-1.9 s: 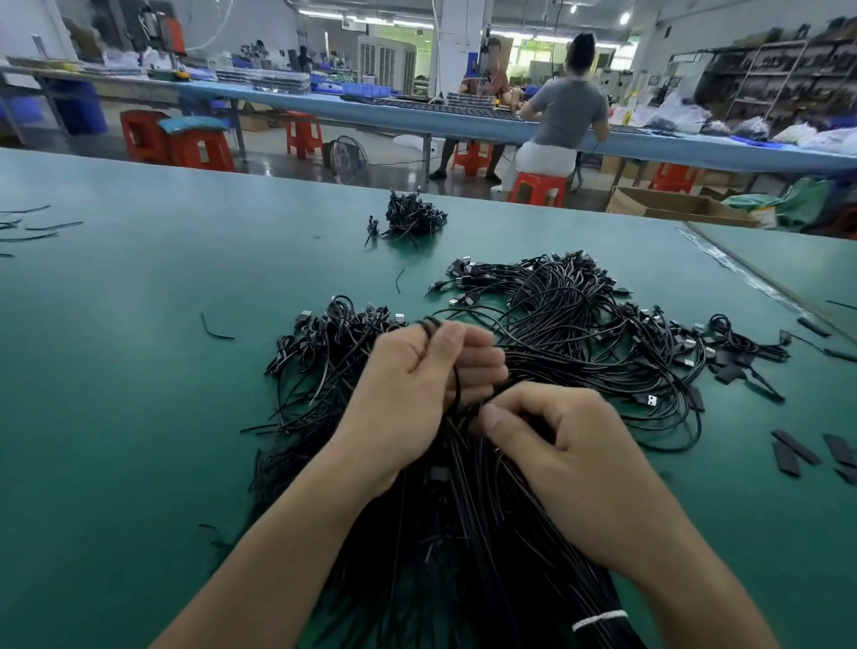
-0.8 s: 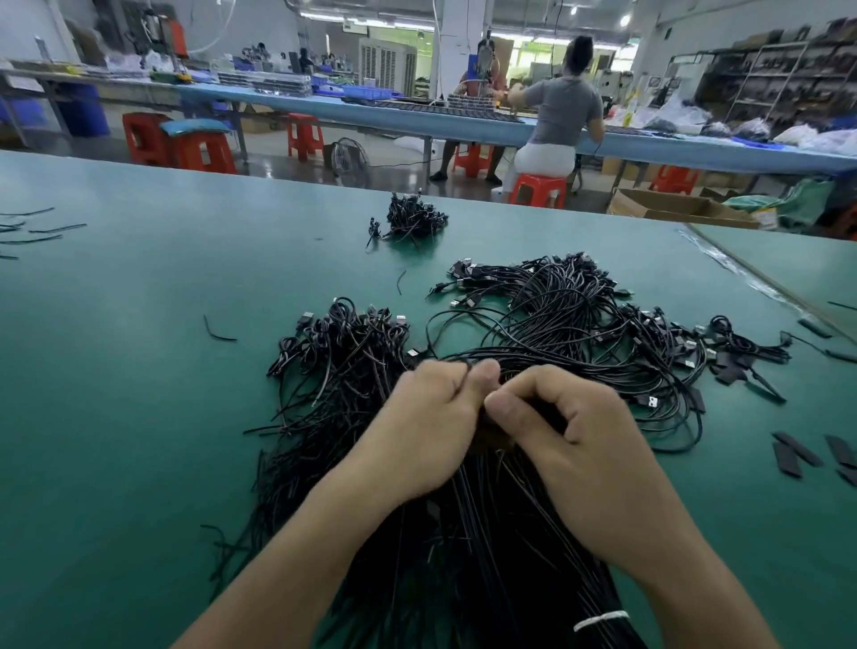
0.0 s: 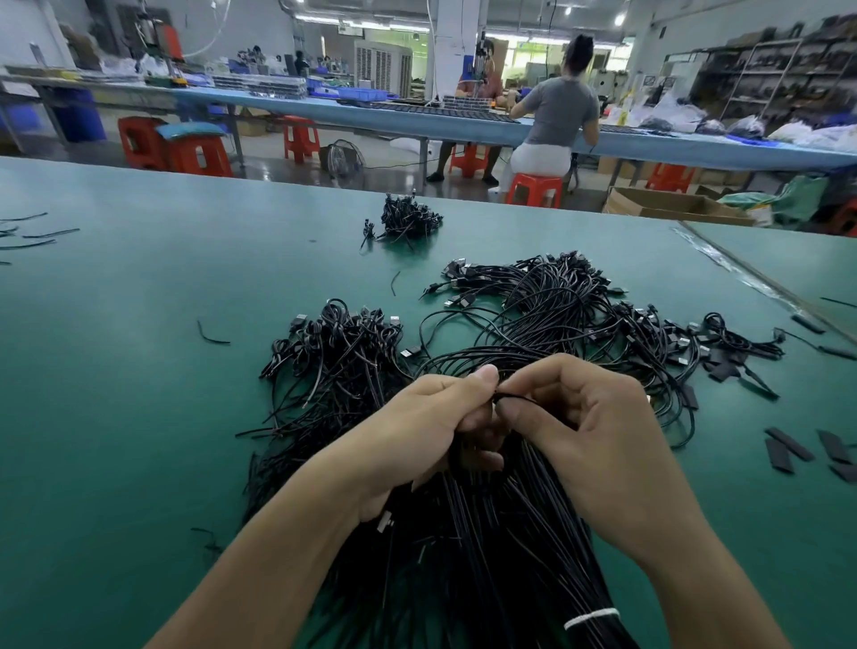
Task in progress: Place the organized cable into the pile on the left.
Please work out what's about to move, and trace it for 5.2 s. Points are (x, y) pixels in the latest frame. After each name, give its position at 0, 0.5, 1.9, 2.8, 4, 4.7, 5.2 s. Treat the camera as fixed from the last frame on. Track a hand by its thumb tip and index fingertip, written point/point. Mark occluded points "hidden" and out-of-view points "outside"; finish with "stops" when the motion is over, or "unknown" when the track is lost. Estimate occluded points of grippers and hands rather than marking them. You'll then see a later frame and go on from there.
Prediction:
black USB cable: (479, 422) (500, 429) (430, 365) (537, 397) (480, 413) (474, 438) (491, 418)
left hand: (497, 362)/(478, 440) (510, 355)/(530, 425) (418, 327)/(406, 392) (525, 366)/(516, 423) (496, 431)/(465, 445) (492, 440)/(470, 466) (498, 415)/(502, 439)
right hand: (494, 405)/(496, 398) (501, 379)/(506, 371) (403, 476)/(402, 471) (512, 389)/(514, 401) (485, 414)/(473, 420) (477, 425)/(471, 431) (495, 397)/(488, 401)

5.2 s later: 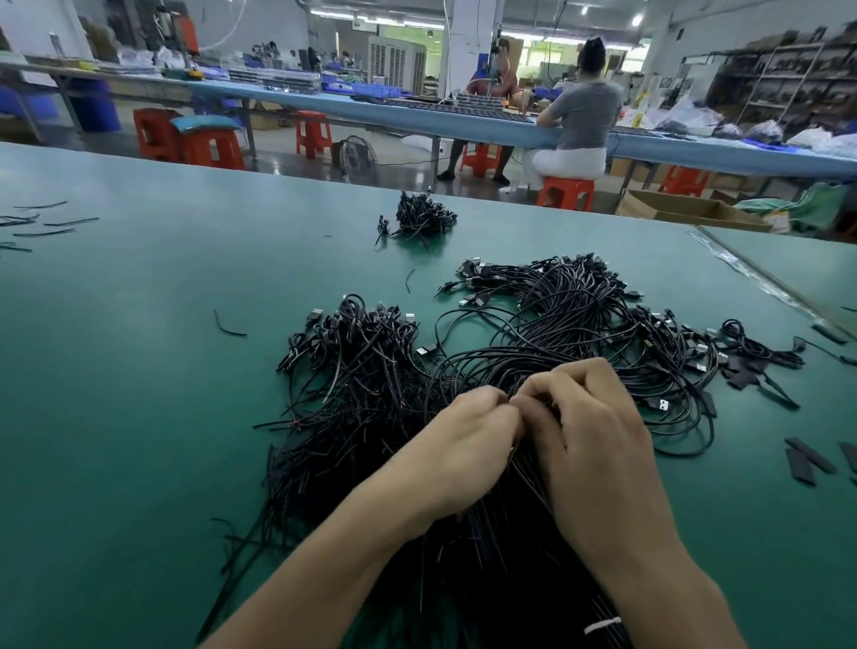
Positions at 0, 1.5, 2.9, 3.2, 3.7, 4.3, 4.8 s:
black USB cable: (514, 418) (503, 410) (515, 396) (540, 408) (522, 379) (393, 337) (382, 328)
left hand: (521, 415)/(525, 440) (485, 379)/(513, 367) (515, 419)/(521, 397) (543, 395)/(535, 411) (511, 411)/(517, 397) (400, 313)/(390, 316) (392, 345)/(383, 306)
right hand: (520, 397)/(511, 401) (503, 392)/(485, 421) (518, 400)/(498, 418) (530, 391)/(510, 408) (513, 391)/(502, 409) (518, 410)/(515, 429) (482, 445)/(488, 439)

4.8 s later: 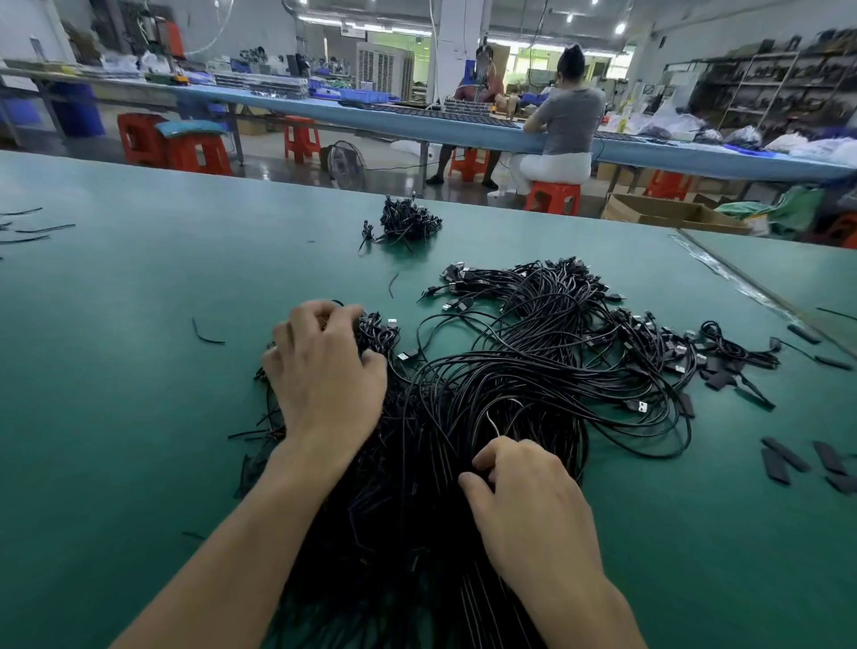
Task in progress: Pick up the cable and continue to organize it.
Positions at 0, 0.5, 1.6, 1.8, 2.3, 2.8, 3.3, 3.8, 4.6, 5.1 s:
black USB cable: hidden hidden (444, 386) (403, 435) (422, 393) (490, 362) (473, 398) (468, 383) (451, 387) (428, 396)
left hand: (369, 351)/(360, 312) (426, 378)/(411, 381) (472, 401)/(512, 311) (485, 357)/(496, 374) (283, 256)/(301, 313) (479, 356)/(458, 353) (501, 342)/(536, 408) (491, 369)/(504, 419) (464, 321)/(493, 317) (479, 330)/(465, 393)
right hand: (458, 451)/(466, 445) (461, 451)/(467, 450) (431, 429)/(423, 463) (404, 488)/(378, 517) (565, 431)/(536, 435) (518, 363)/(499, 378) (501, 385)/(490, 412) (477, 408)/(478, 429) (462, 421)/(474, 459) (510, 367)/(503, 386)

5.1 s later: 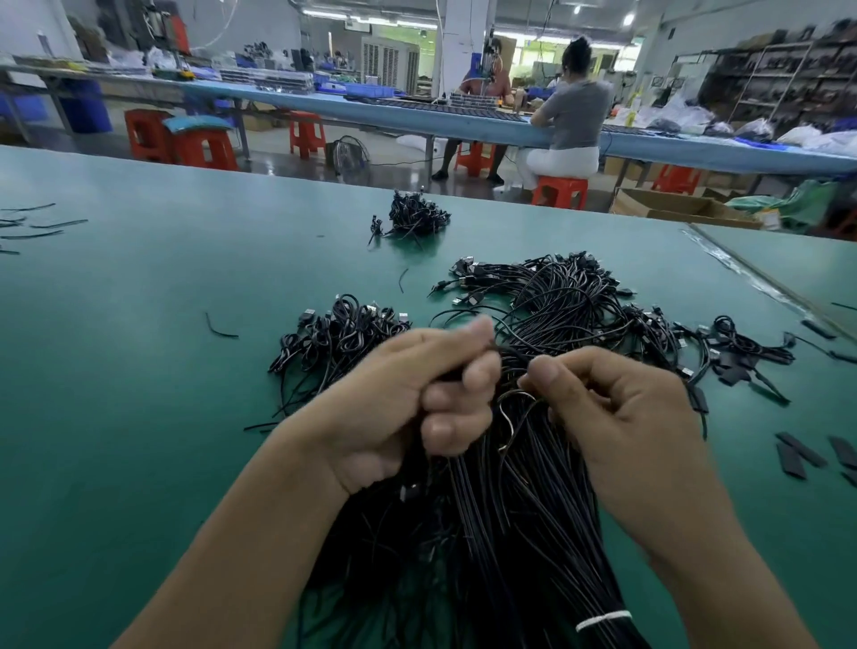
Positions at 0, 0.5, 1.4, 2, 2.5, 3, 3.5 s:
black USB cable: (449, 388) (481, 370) (466, 421) (491, 416) (479, 426) (493, 429) (504, 383)
left hand: (499, 322)/(487, 386) (510, 356)/(516, 398) (513, 342)/(461, 409) (516, 351)/(489, 419) (514, 352)/(470, 418) (487, 318)/(518, 430) (508, 327)/(480, 404)
right hand: (531, 360)/(522, 379) (485, 416)/(487, 429) (522, 378)/(524, 393) (505, 405)/(515, 410) (504, 405)/(514, 415) (508, 385)/(518, 398) (506, 370)/(518, 376)

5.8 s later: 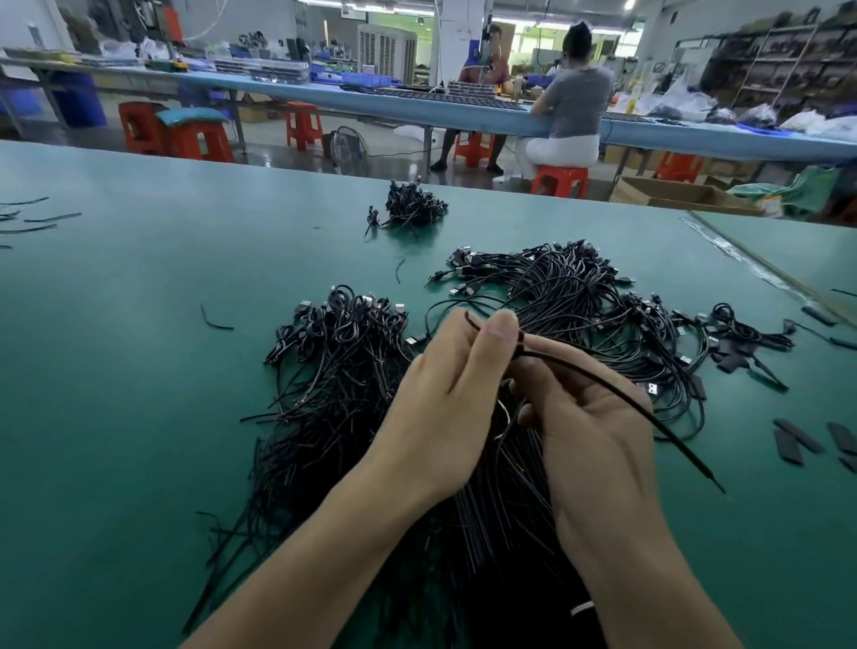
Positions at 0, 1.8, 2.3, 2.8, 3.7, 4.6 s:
black USB cable: (522, 355) (479, 431) (474, 432) (475, 410) (529, 317) (508, 382)
right hand: (502, 367)/(495, 345) (475, 411)/(466, 418) (479, 430)/(466, 426) (479, 393)/(481, 398) (513, 351)/(539, 345) (497, 380)/(527, 377)

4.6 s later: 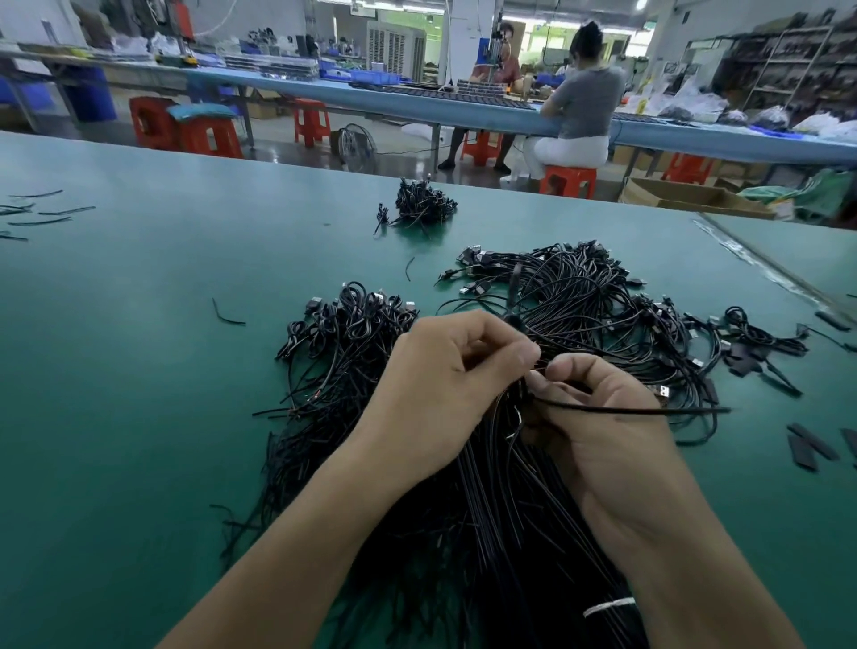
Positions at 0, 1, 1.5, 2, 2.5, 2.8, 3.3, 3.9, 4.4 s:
black USB cable: (525, 381) (529, 385) (546, 429) (530, 362) (522, 371) (552, 384) (363, 284) (362, 298) (362, 298)
left hand: (533, 344)/(536, 347) (534, 331)/(516, 411) (519, 422)/(566, 409) (514, 357)/(535, 413) (540, 406)/(543, 385) (536, 411)/(563, 384) (378, 289)/(359, 301) (468, 363)/(465, 356) (455, 379)/(462, 380)
right hand: (514, 379)/(545, 377) (520, 385)/(549, 382) (541, 387)/(565, 383) (519, 371)/(544, 368) (528, 404)/(539, 397) (538, 403)/(539, 390) (518, 416)/(521, 416) (476, 440)/(489, 413) (466, 436)/(469, 442)

